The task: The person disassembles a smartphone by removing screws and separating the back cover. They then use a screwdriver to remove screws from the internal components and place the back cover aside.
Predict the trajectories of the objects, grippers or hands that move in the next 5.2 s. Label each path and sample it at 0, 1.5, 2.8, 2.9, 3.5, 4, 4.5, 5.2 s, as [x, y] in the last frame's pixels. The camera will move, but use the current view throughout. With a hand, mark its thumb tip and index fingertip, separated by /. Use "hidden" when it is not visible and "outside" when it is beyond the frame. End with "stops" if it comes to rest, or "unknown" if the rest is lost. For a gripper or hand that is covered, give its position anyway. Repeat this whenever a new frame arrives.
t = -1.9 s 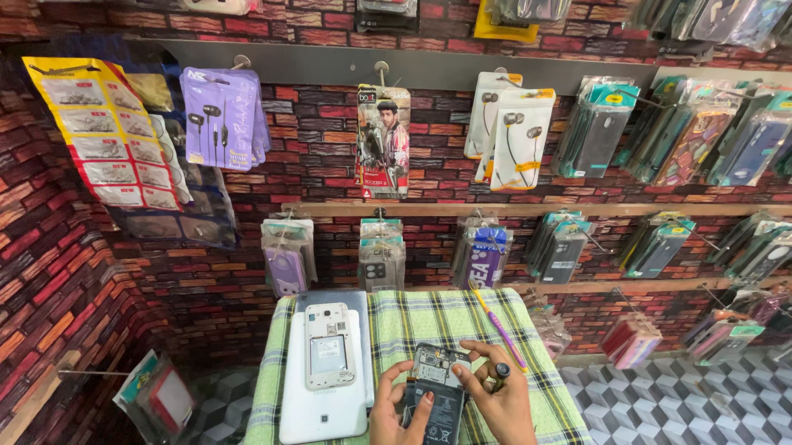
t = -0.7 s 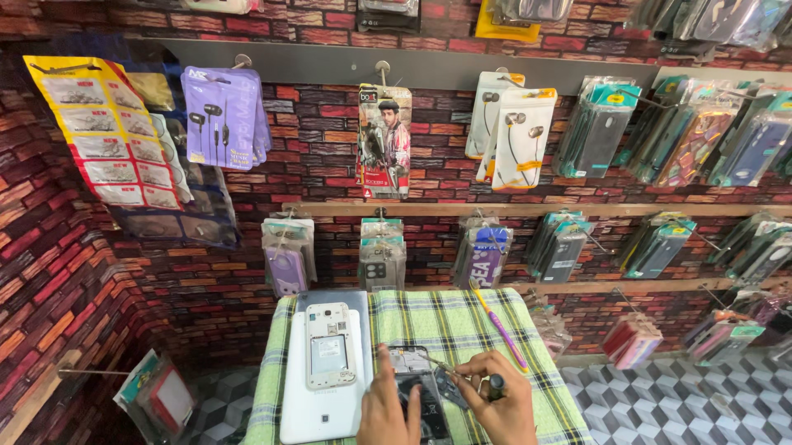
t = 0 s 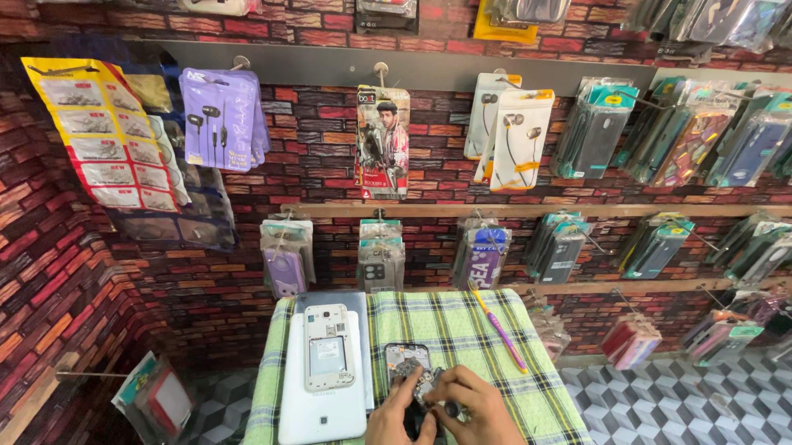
phone circuit board: [428, 384] hidden [417, 388] [417, 389] [411, 379] [404, 382] [401, 388] [420, 388]
black and green screwdriver: [452, 409] [456, 365] stops
left hand: [428, 417]/[416, 367] [383, 404]/[392, 374] [413, 404]/[397, 373] [414, 401]/[391, 361] [404, 396]/[406, 377] [405, 402]/[397, 379] [411, 408]/[395, 381] [427, 413]/[411, 369]
right hand: [437, 413]/[433, 397] [444, 388]/[422, 365] [457, 408]/[457, 402] [454, 412]/[455, 407] [445, 413]/[455, 422] [439, 430]/[445, 412] [434, 440]/[434, 418] [448, 415]/[452, 392]

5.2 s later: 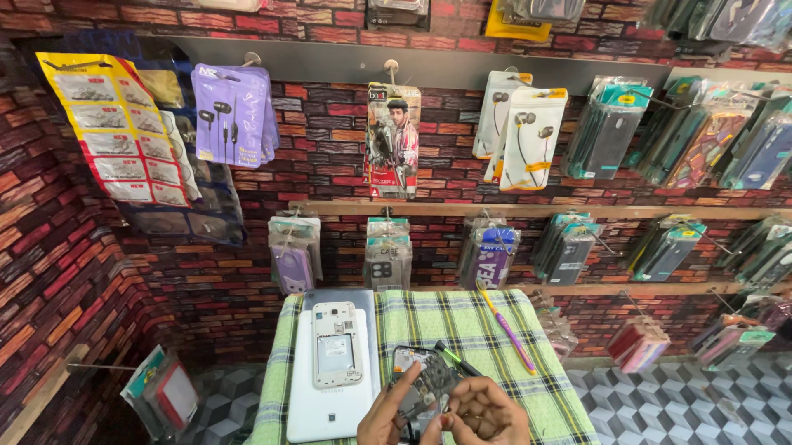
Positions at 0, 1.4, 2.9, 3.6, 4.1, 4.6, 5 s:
phone circuit board: [427, 387] [428, 383] [438, 427] [449, 432] [440, 400] [441, 379] [431, 359]
left hand: [434, 412]/[418, 367] [424, 403]/[424, 371] [446, 438]/[453, 421] [449, 439]/[438, 424] [437, 412]/[435, 398] [423, 410]/[396, 350] [442, 440]/[419, 373]
right hand: [455, 414]/[459, 392] [447, 397]/[448, 393] [456, 423]/[457, 413] [460, 429]/[455, 418] [449, 412]/[443, 399] [471, 376]/[476, 356] [466, 363]/[457, 350]

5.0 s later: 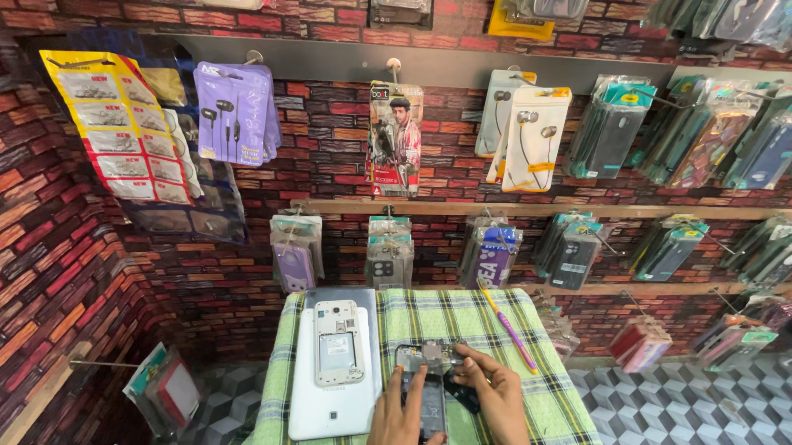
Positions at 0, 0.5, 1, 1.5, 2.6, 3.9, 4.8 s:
black and green screwdriver: [460, 353] [460, 353] [460, 353] [460, 353] [467, 357] [497, 365] [476, 360]
left hand: [442, 438]/[420, 371] [436, 437]/[419, 408] [428, 429]/[413, 410] [416, 431]/[403, 420] [425, 415]/[416, 380] [441, 420]/[419, 388] [438, 420]/[419, 385]
right hand: [467, 360]/[458, 348] [448, 376]/[440, 358] [451, 375]/[438, 360] [446, 383]/[429, 352] [474, 373]/[468, 353] [489, 368]/[487, 346] [530, 354]/[529, 346]

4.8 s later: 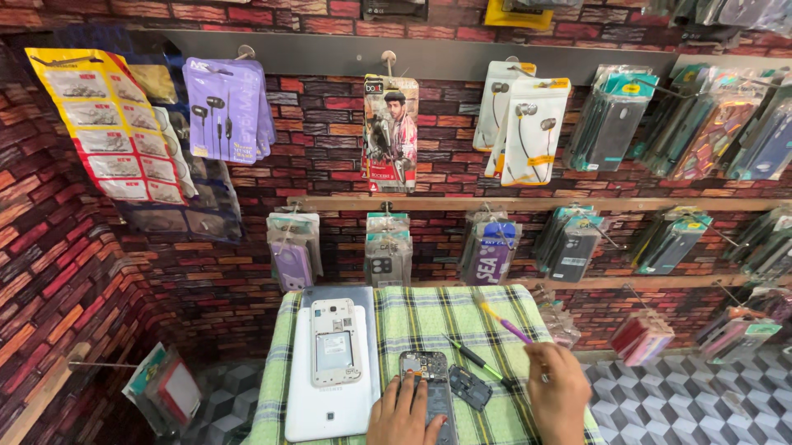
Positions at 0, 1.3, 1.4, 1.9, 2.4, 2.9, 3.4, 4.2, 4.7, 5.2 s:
yellow and purple toothbrush: [514, 330] [493, 362] [494, 363] [493, 359] [492, 367] [489, 358] [494, 358] [459, 368] [456, 354] [495, 331]
right hand: [533, 354]/[532, 346] [547, 359]/[537, 359] [547, 360]/[538, 359] [547, 359]/[537, 357] [542, 362]/[534, 360] [542, 360]/[532, 358] [544, 360]/[535, 358] [513, 367]/[504, 364] [508, 362]/[498, 357] [544, 354]/[535, 344]

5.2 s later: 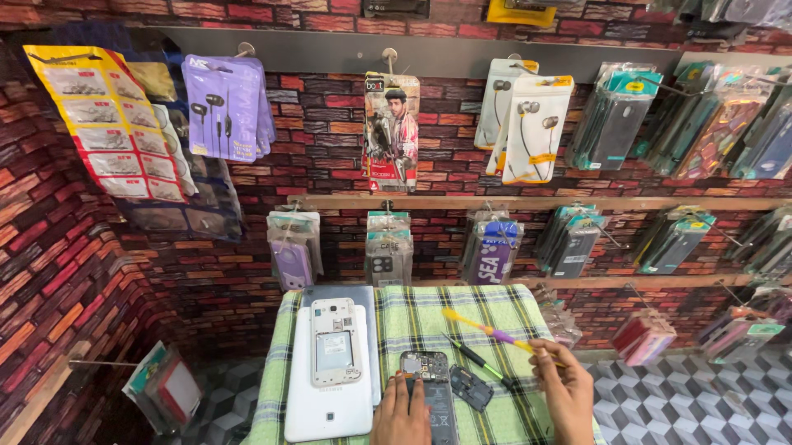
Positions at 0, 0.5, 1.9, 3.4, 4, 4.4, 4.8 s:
opened black smartphone: [429, 399] [429, 399] [449, 413] [449, 423] stops
black plastic board cover: [470, 388] [470, 388] hidden [444, 395] [444, 391] [439, 389] [437, 387]
yellow and purple toothbrush: [495, 333] [490, 348] stops
left hand: [427, 412]/[416, 383] [435, 416]/[422, 384] [447, 427]/[445, 408] [446, 422]/[428, 381] [443, 417]/[431, 397] [442, 415]/[431, 409] [442, 411]/[430, 395]
right hand: [543, 355]/[534, 345] [497, 373]/[498, 356] [474, 373]/[484, 358] [455, 410]/[448, 378] [456, 406]/[448, 381] [452, 406]/[442, 387] [451, 408]/[440, 393]

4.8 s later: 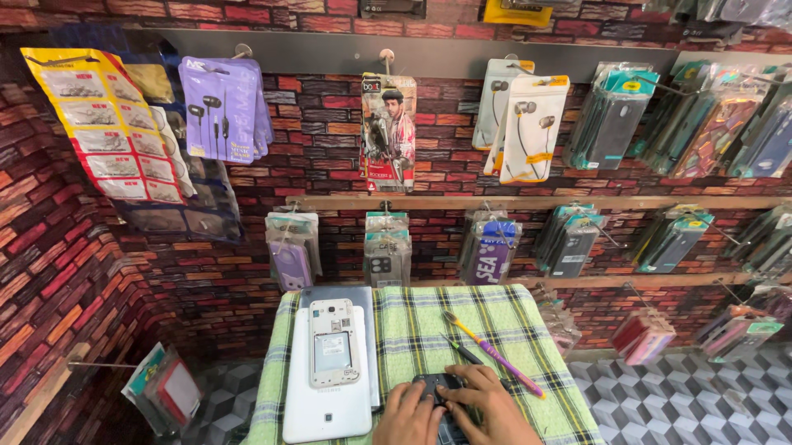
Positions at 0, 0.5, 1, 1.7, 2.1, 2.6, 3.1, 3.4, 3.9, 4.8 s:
black and green screwdriver: [470, 356] [470, 356] [470, 356] [470, 356] [471, 357] [473, 363] [470, 359] [469, 359] [468, 360] [450, 349]
left hand: [442, 413]/[431, 396] [452, 430]/[428, 400] [457, 436]/[437, 399] [451, 429]/[440, 397] [450, 427]/[440, 399] [453, 428]/[441, 401] stops
right hand: [451, 409]/[440, 394] [492, 369]/[488, 348] [465, 409]/[456, 393] [491, 381]/[487, 339] [490, 377]/[481, 354] [486, 350]/[483, 335] [482, 349]/[479, 333] [478, 350]/[477, 336] [477, 350]/[476, 337] [455, 345]/[455, 314]

